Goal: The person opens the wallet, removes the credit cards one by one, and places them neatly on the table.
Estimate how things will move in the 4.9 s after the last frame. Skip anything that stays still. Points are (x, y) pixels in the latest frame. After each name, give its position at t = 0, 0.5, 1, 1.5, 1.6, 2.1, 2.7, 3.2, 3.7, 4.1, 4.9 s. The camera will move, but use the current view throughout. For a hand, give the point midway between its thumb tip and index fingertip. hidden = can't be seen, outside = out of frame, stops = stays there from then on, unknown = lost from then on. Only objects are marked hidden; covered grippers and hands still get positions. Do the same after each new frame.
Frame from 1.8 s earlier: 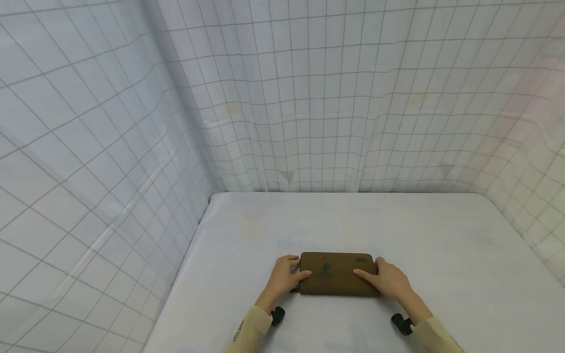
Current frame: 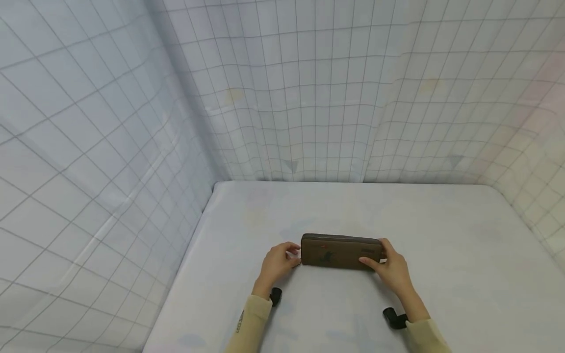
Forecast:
left hand: (291, 255) (289, 266) (289, 267) (289, 266) (289, 266) (287, 268) (286, 261) (285, 255) (284, 250) (285, 242) (293, 242)

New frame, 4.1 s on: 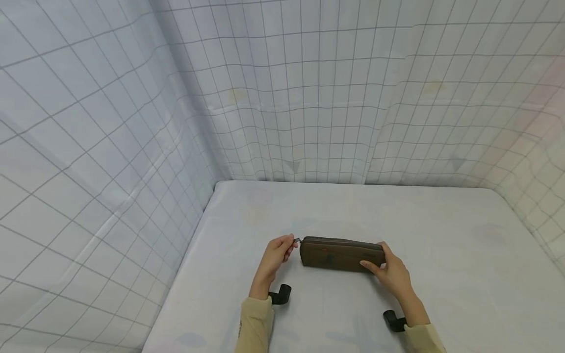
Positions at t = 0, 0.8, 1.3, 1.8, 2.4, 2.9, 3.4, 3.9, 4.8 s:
left hand: (286, 243) (294, 243) (302, 242) (315, 242) (333, 244) (349, 246) (357, 247) (359, 248) (354, 253)

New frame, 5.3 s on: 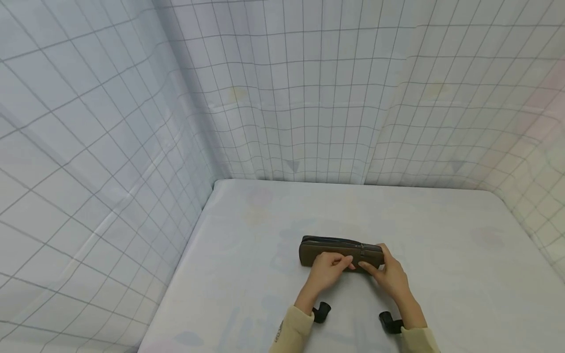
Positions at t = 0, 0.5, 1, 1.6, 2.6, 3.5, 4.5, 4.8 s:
left hand: (343, 261) (299, 240) (308, 245) (308, 255) stops
right hand: (356, 257) (356, 256) (357, 254) (357, 254) (348, 248) (359, 244) (380, 247) (379, 252)

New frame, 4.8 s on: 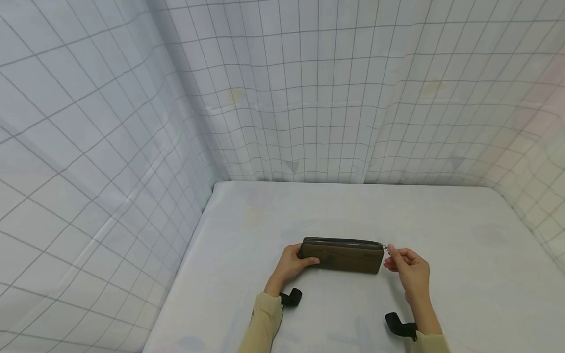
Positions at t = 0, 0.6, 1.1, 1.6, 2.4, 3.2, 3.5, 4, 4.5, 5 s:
right hand: (380, 251) (378, 256) (379, 258) (378, 264) (376, 273) (378, 278) (379, 280) (381, 281) (380, 259) (371, 246)

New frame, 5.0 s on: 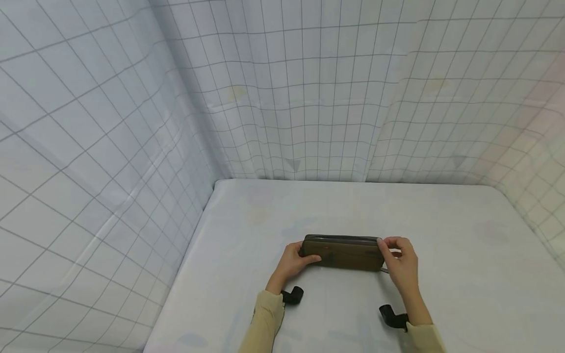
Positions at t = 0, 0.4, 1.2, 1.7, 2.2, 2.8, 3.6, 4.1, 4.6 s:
left hand: (310, 255) (310, 254) (304, 234) (306, 237) (304, 237) (304, 239) (306, 248) (305, 252) (305, 252)
right hand: (371, 244) (368, 243) (368, 245) (368, 246) (370, 248) (371, 252) (373, 259) (374, 259) (349, 240)

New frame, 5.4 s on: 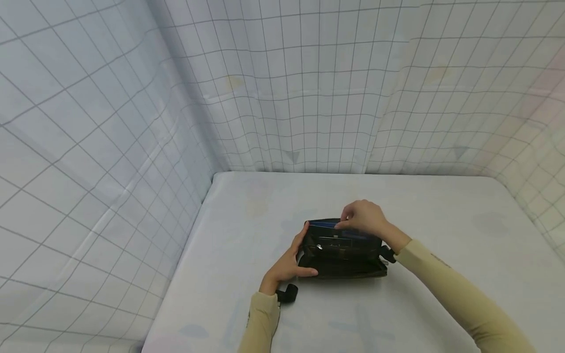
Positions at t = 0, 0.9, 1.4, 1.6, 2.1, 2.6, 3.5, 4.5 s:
blue credit card: (325, 225) (325, 226) (324, 227) (325, 226) (324, 224) (325, 224) (333, 216) (378, 215)
right hand: (329, 227) (329, 231) (330, 235) (330, 233) (329, 226) (328, 224) (336, 211) (382, 214)

